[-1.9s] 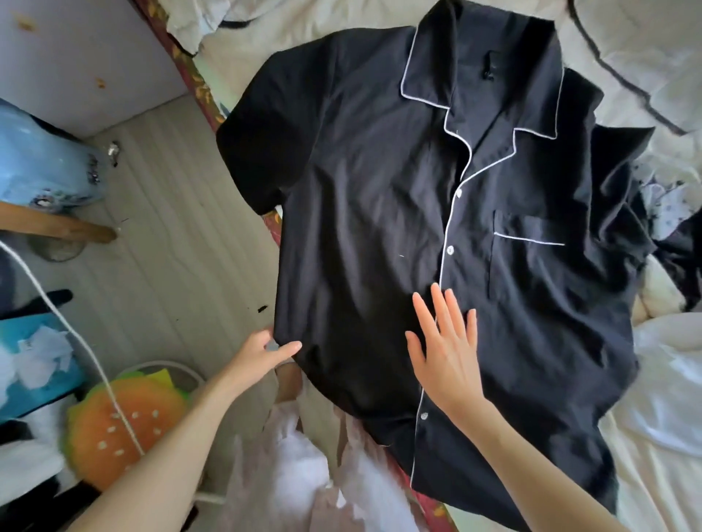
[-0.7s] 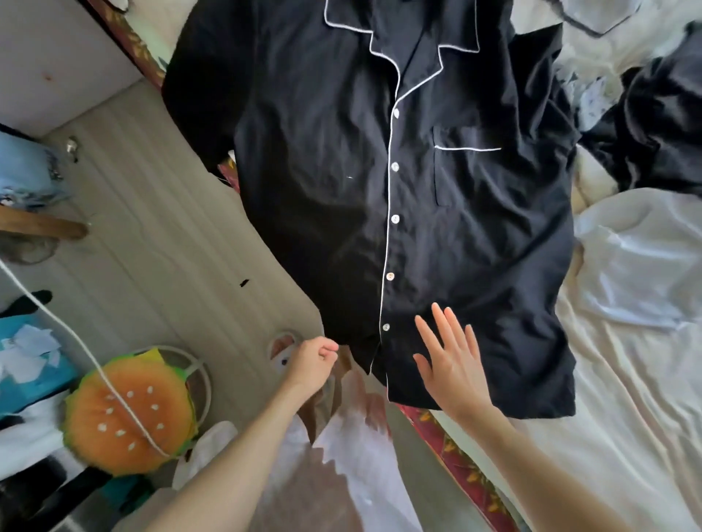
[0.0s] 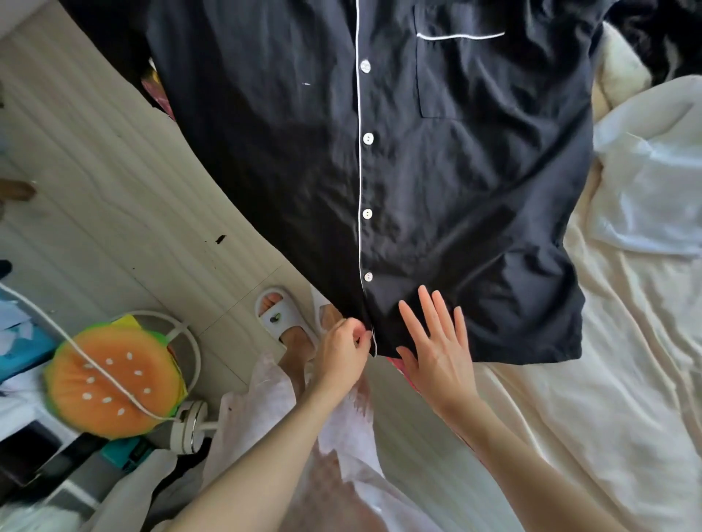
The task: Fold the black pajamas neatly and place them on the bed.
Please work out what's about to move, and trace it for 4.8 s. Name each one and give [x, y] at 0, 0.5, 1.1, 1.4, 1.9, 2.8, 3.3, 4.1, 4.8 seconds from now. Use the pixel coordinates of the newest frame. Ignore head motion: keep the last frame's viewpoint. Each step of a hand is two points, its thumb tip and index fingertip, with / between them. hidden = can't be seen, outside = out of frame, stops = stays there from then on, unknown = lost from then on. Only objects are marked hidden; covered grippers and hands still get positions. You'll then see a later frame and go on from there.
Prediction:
black pajama shirt with white piping: [373, 126] [372, 125] [373, 91] [373, 91] [368, 116] outside [374, 84] [380, 86] [420, 51]
left hand: [363, 327]/[363, 328] [373, 307]/[371, 293] [346, 280]/[342, 265] [399, 162]/[403, 117] [395, 140]/[396, 68] outside outside/[270, 1] outside outside
right hand: [405, 363]/[407, 312] [408, 365]/[412, 320] [437, 309]/[447, 282] [534, 176]/[553, 145] [569, 118]/[560, 130] outside [527, 64]/[505, 84] [540, 53]/[509, 74] [590, 35]/[585, 31]

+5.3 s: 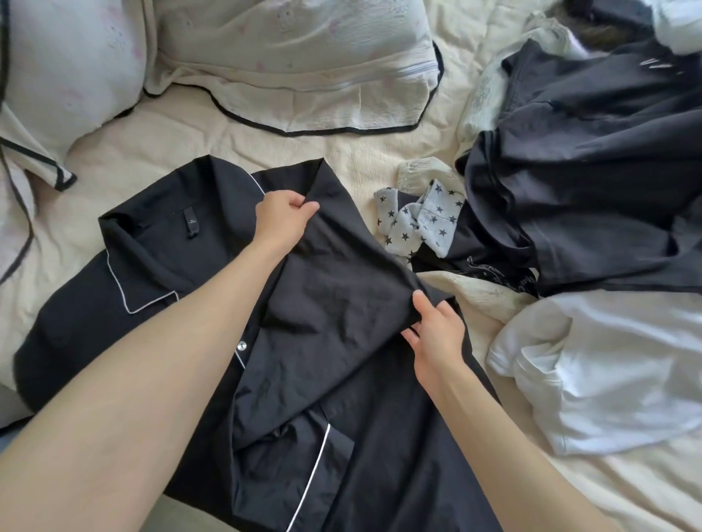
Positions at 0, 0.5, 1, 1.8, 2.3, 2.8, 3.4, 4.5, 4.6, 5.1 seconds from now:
black pajama shirt with white piping: [296, 389] [287, 405] [283, 431] [237, 467] [251, 445] [237, 453] [230, 422] [191, 454] [182, 466] [225, 472]
left hand: [315, 199]/[310, 203] [257, 364]/[240, 341] [231, 489]/[234, 478] [167, 523]/[174, 501] outside/[184, 504] [55, 458]/[51, 432] [54, 387]/[46, 367] outside outside [89, 470]/[111, 401]
right hand: [410, 293]/[415, 298] [359, 390]/[361, 389] outside outside/[247, 528] outside [147, 443]/[138, 395] [148, 409]/[133, 357] [140, 409]/[131, 355] [133, 411]/[126, 356] [270, 436]/[275, 386]

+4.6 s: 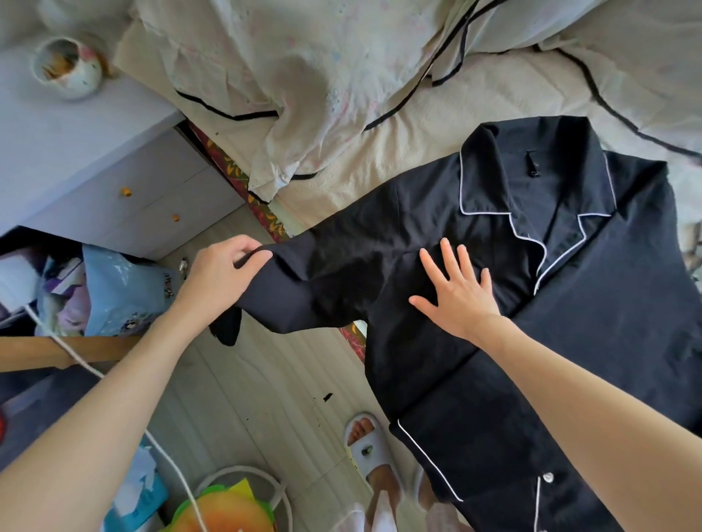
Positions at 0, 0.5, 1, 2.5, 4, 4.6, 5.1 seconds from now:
black pajama shirt with white piping: [526, 356] [587, 380] [561, 372] [554, 375] [525, 324] [531, 344] [539, 326]
left hand: [266, 250]/[264, 257] [643, 308]/[624, 264] [468, 358]/[443, 306] [608, 421]/[603, 378] [365, 312]/[373, 313] [412, 171]/[396, 156] [402, 155]/[398, 152]
right hand: [411, 294]/[425, 245] [598, 373]/[614, 332] [588, 436]/[607, 387] outside [395, 162]/[397, 176] [662, 181]/[667, 148] [652, 155]/[655, 155]

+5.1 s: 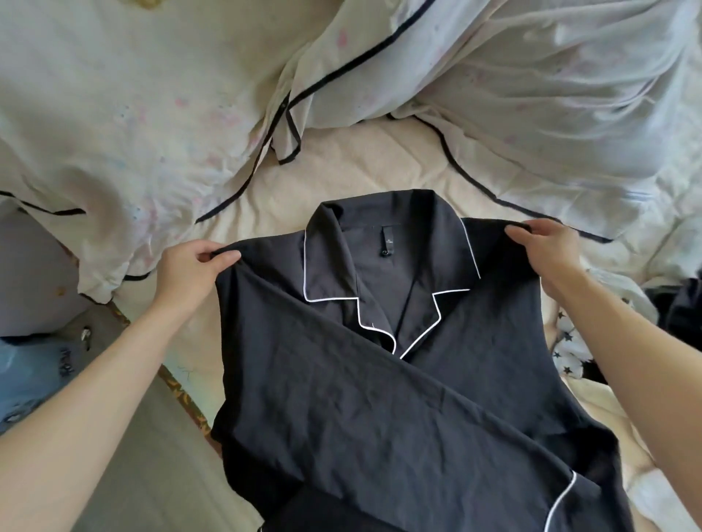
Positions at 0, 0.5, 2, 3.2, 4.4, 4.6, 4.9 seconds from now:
black pajama shirt with white piping: [395, 428] [391, 378] [393, 380] outside [385, 298] [385, 287] [380, 284]
left hand: [237, 251]/[235, 246] [209, 148]/[196, 131] outside outside [168, 227]/[162, 217] [203, 220]/[181, 210] [236, 251]/[255, 195]
right hand: [505, 227]/[509, 226] [516, 137]/[526, 134] outside/[536, 495] outside [581, 216]/[591, 216] [555, 205]/[542, 210] [479, 257]/[485, 208]

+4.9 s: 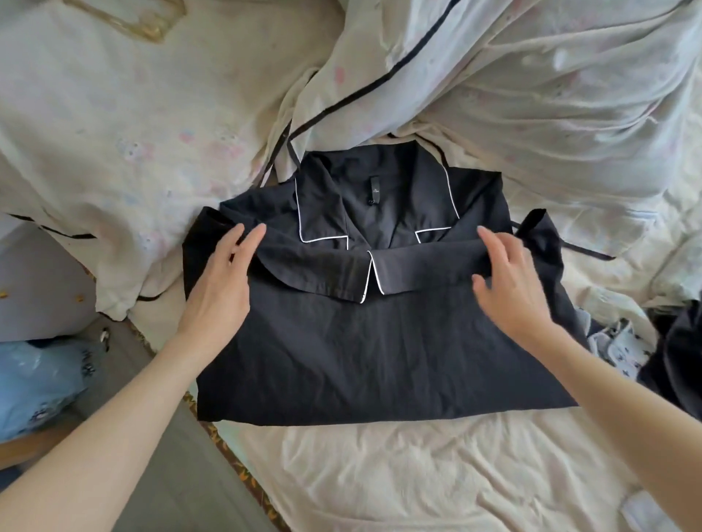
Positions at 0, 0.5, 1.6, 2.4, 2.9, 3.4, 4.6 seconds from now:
black pajama shirt with white piping: [378, 307] [380, 296] [386, 284] [383, 282] [385, 314] [392, 412] [404, 390]
left hand: [240, 276]/[257, 225] [289, 236]/[284, 208] [290, 242]/[275, 212] [232, 395]/[240, 388] [226, 421]/[216, 425] [211, 519]/[199, 515] [190, 263]/[185, 255]
right hand: [477, 279]/[483, 231] [433, 214]/[447, 199] [446, 235]/[454, 206] [509, 366]/[498, 363] [537, 408]/[533, 401] outside [596, 262]/[594, 267]

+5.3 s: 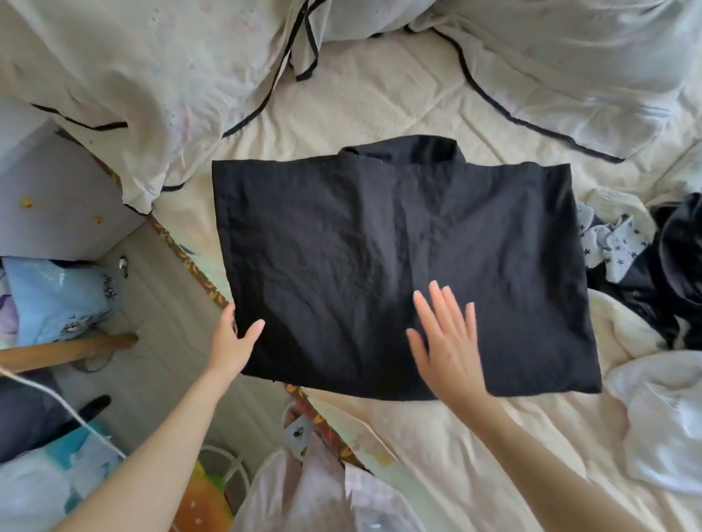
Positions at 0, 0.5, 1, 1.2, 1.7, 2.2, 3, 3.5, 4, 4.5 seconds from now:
black pajama shirt with white piping: [404, 274] [400, 277] [396, 290] [464, 325] [508, 291] [496, 287] [510, 384] [486, 309] [471, 299] [511, 388]
left hand: [260, 318]/[235, 300] [253, 360]/[252, 355] [234, 360]/[232, 353] [350, 317]/[349, 325] [536, 379]/[539, 358] [427, 371]/[421, 364] [437, 440]/[436, 419] [424, 251]/[410, 257] [403, 268]/[399, 271] [432, 339]/[414, 325]
right hand: [413, 332]/[421, 297] [385, 361]/[392, 326] [391, 383]/[397, 352] [458, 376]/[446, 359] [610, 360]/[583, 360] [578, 375]/[584, 385] [614, 443]/[609, 429] [584, 289]/[578, 294] [540, 300]/[532, 299] [616, 396]/[614, 396]

